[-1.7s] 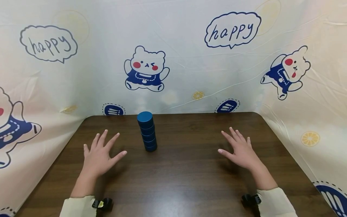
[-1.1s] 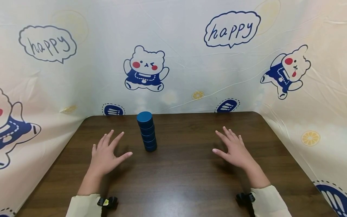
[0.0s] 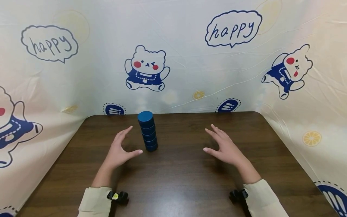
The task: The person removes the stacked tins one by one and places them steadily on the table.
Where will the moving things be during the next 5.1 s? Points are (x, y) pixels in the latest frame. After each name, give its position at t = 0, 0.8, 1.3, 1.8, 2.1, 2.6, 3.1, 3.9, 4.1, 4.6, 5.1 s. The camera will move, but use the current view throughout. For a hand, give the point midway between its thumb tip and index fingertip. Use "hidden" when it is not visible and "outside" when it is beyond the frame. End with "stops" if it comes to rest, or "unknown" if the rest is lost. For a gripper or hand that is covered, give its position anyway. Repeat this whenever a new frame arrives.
left hand: (131, 138) (138, 135) (141, 134) (140, 132) stops

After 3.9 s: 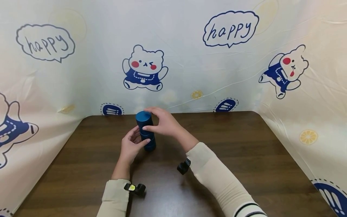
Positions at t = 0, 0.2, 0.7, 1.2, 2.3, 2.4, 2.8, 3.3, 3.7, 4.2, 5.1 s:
round blue metal tin: (144, 119) (144, 119) (143, 120) (144, 119) (149, 117) (149, 117) (153, 117) (156, 119) (159, 120) (164, 121) (168, 124)
right hand: (138, 119) (138, 119) (137, 119) (137, 119) (142, 117) (143, 118) (146, 118) (150, 119) (152, 120) (157, 121) (162, 124)

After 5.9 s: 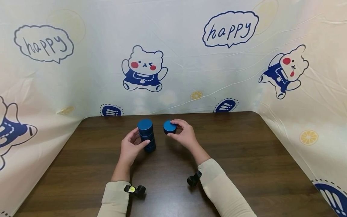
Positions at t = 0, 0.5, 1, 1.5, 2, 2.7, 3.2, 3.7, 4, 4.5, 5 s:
round blue metal tin: (170, 128) (171, 130) (171, 133) (172, 135) stops
right hand: (164, 128) (165, 131) (166, 134) (166, 135) (166, 136) (167, 136) (169, 133) (169, 131) (166, 129) (160, 127) (155, 123)

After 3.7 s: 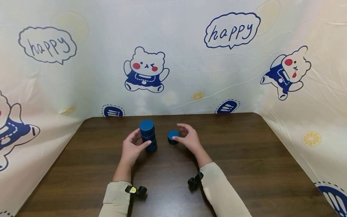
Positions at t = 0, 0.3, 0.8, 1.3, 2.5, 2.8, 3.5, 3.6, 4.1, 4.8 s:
round blue metal tin: (147, 128) (147, 128) (147, 128) (147, 128) (147, 128) (147, 128) (148, 128) (148, 128) (152, 127) (158, 127)
right hand: (170, 131) (168, 129) (162, 127) (157, 124) (146, 125) (142, 127) (143, 128) (143, 128) (147, 128) (153, 128)

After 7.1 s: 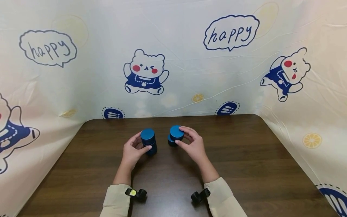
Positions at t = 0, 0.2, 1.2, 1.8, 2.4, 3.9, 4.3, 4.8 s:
round blue metal tin: (177, 133) (180, 132) (191, 133) (190, 137) stops
right hand: (172, 135) (175, 134) (187, 133) (186, 138) (186, 138) (175, 135) (166, 135) (160, 134)

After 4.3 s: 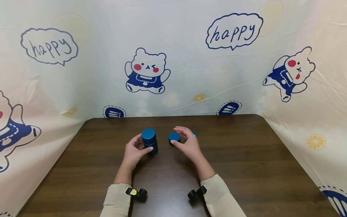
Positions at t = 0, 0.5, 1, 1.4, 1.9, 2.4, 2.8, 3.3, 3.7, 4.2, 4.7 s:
right hand: (167, 135) (161, 134) (154, 133) (150, 135) (145, 136) (143, 136) (142, 137) (144, 137) (144, 137) (145, 138) (147, 139)

